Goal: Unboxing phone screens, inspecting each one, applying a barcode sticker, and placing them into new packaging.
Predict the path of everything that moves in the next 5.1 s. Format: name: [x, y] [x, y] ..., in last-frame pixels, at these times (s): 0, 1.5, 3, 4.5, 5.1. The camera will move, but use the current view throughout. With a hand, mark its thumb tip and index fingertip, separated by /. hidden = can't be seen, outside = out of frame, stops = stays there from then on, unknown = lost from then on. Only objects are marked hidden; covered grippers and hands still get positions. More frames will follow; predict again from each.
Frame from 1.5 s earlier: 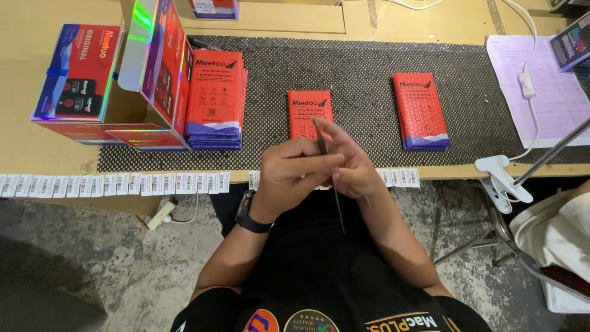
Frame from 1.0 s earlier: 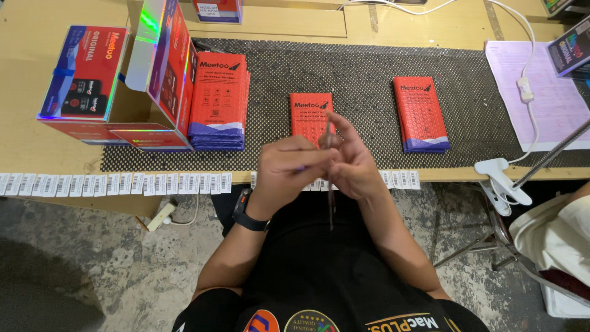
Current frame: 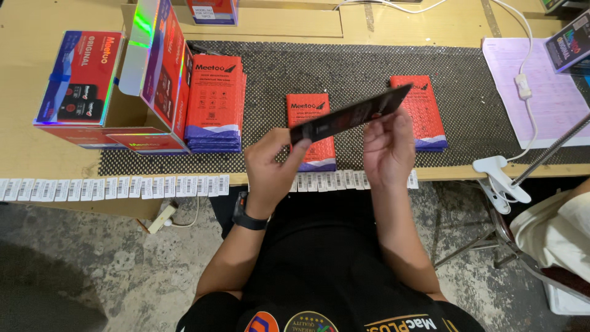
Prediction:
phone screen with orange flex cable: [350, 114] [347, 113] [353, 140] [353, 149] [354, 160]
clear printed protective film: [350, 116] [366, 174] [341, 191] [353, 150] [354, 161]
left hand: [309, 140]/[306, 138] [316, 164]/[317, 145] [289, 160]/[281, 121] [295, 156]/[297, 127] [300, 170]/[310, 138]
right hand: [401, 120]/[396, 105] [428, 161]/[425, 159] [409, 196]/[408, 193] [404, 172]/[411, 165] [409, 183]/[412, 179]

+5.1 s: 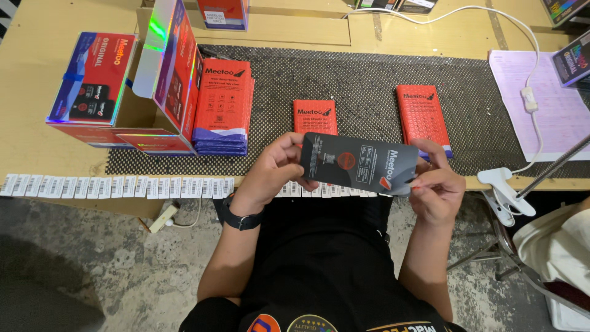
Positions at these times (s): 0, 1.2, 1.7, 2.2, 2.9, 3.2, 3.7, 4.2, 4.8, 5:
phone screen with orange flex cable: [358, 163] [370, 186] [356, 141] [361, 119] [352, 108] [356, 109] [369, 116] [364, 112] [344, 141] [340, 143]
clear printed protective film: [358, 164] [376, 170] [356, 141] [361, 119] [352, 108] [356, 109] [369, 116] [364, 112] [344, 141] [340, 143]
left hand: [304, 171]/[315, 140] [324, 173]/[321, 177] [314, 155]/[310, 155] [318, 156]/[315, 145] [336, 163]/[323, 151] [338, 164]/[324, 152] [346, 167]/[331, 152] [344, 165]/[329, 151] [335, 141]/[340, 137] [328, 139]/[337, 142]
right hand: [413, 189]/[416, 185] [441, 155]/[443, 154] [469, 169]/[469, 170] [361, 188]/[353, 142] [343, 171]/[341, 151] [356, 156]/[351, 141] [381, 119]/[379, 106] [387, 125]/[369, 105] [340, 168]/[339, 152] [336, 169]/[335, 153]

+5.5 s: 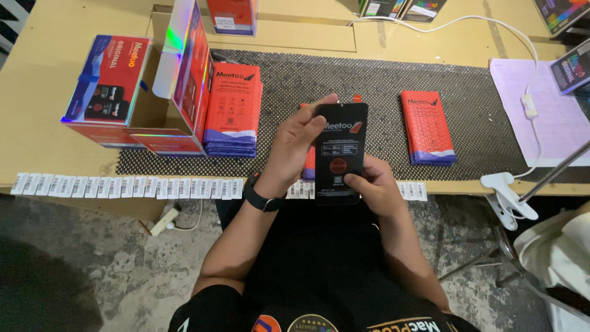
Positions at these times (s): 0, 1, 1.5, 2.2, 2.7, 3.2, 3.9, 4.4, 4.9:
phone screen with orange flex cable: [340, 153] [368, 125] [332, 122] [341, 126] [360, 137] [354, 135] [314, 119] [311, 120] [328, 124]
clear printed protective film: [340, 153] [367, 125] hidden hidden hidden hidden hidden hidden hidden
white barcode sticker: [421, 191] [421, 191] [425, 191] [446, 180] [371, 142] [356, 138] [317, 122] [314, 118] [329, 123]
left hand: [325, 114]/[335, 95] [370, 167]/[360, 123] [327, 178]/[336, 127] [339, 174]/[349, 132] [336, 192]/[353, 153] [337, 187]/[354, 153] [317, 177]/[322, 134] [317, 170]/[317, 125] [328, 176]/[329, 128]
right hand: [344, 176]/[339, 161] [350, 164]/[355, 132] [416, 176]/[411, 165] [462, 198]/[446, 196] [363, 144]/[380, 138] [350, 139]/[382, 129] [419, 136]/[438, 119] [353, 193]/[354, 154] [346, 196]/[352, 147]

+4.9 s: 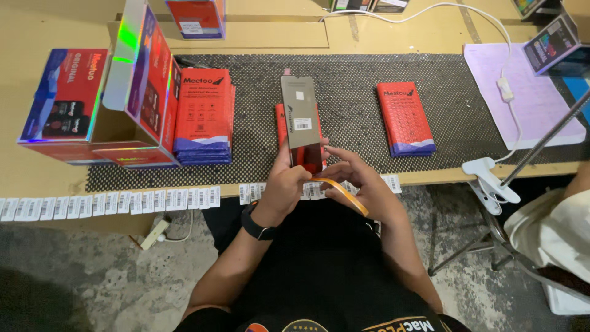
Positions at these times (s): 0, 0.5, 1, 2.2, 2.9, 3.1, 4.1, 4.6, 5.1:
phone screen with orange flex cable: [302, 124] [322, 129] [309, 138] [262, 91] [301, 129] [296, 141] [295, 147] stops
white barcode sticker: [302, 124] [318, 131] [305, 135] [251, 73] [294, 126] [289, 141] [286, 148] stops
pen with black grip: hidden hidden hidden [300, 22] [406, 128] [389, 162] [377, 167] stops
left hand: [307, 178]/[304, 129] [315, 169]/[312, 133] [308, 172]/[301, 140] [266, 125]/[266, 97] [298, 150]/[304, 110] [295, 170]/[300, 137] [297, 174]/[301, 133] [298, 176]/[301, 136] [298, 179]/[300, 140]
right hand: [325, 196]/[328, 146] [324, 188]/[345, 126] [343, 167]/[331, 144] [325, 38]/[297, 31] [439, 126]/[389, 126] [332, 158]/[338, 142] [308, 160]/[319, 158] [310, 160]/[322, 158] [310, 161]/[324, 160]

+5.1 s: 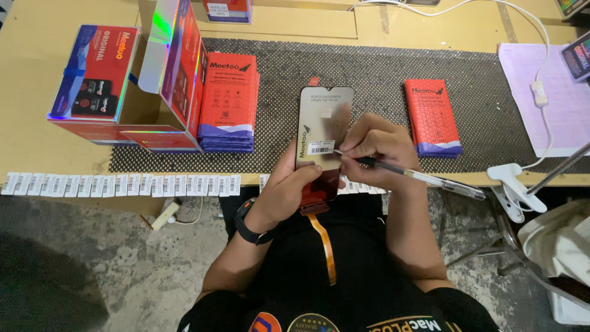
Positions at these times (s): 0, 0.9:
phone screen with orange flex cable: [323, 146] [286, 118]
white barcode sticker: [321, 148] [288, 121]
pen with black grip: [409, 173] [393, 161]
left hand: [321, 177]/[326, 136] [281, 142]/[292, 120]
right hand: [336, 159]/[351, 159] [353, 173]/[318, 195]

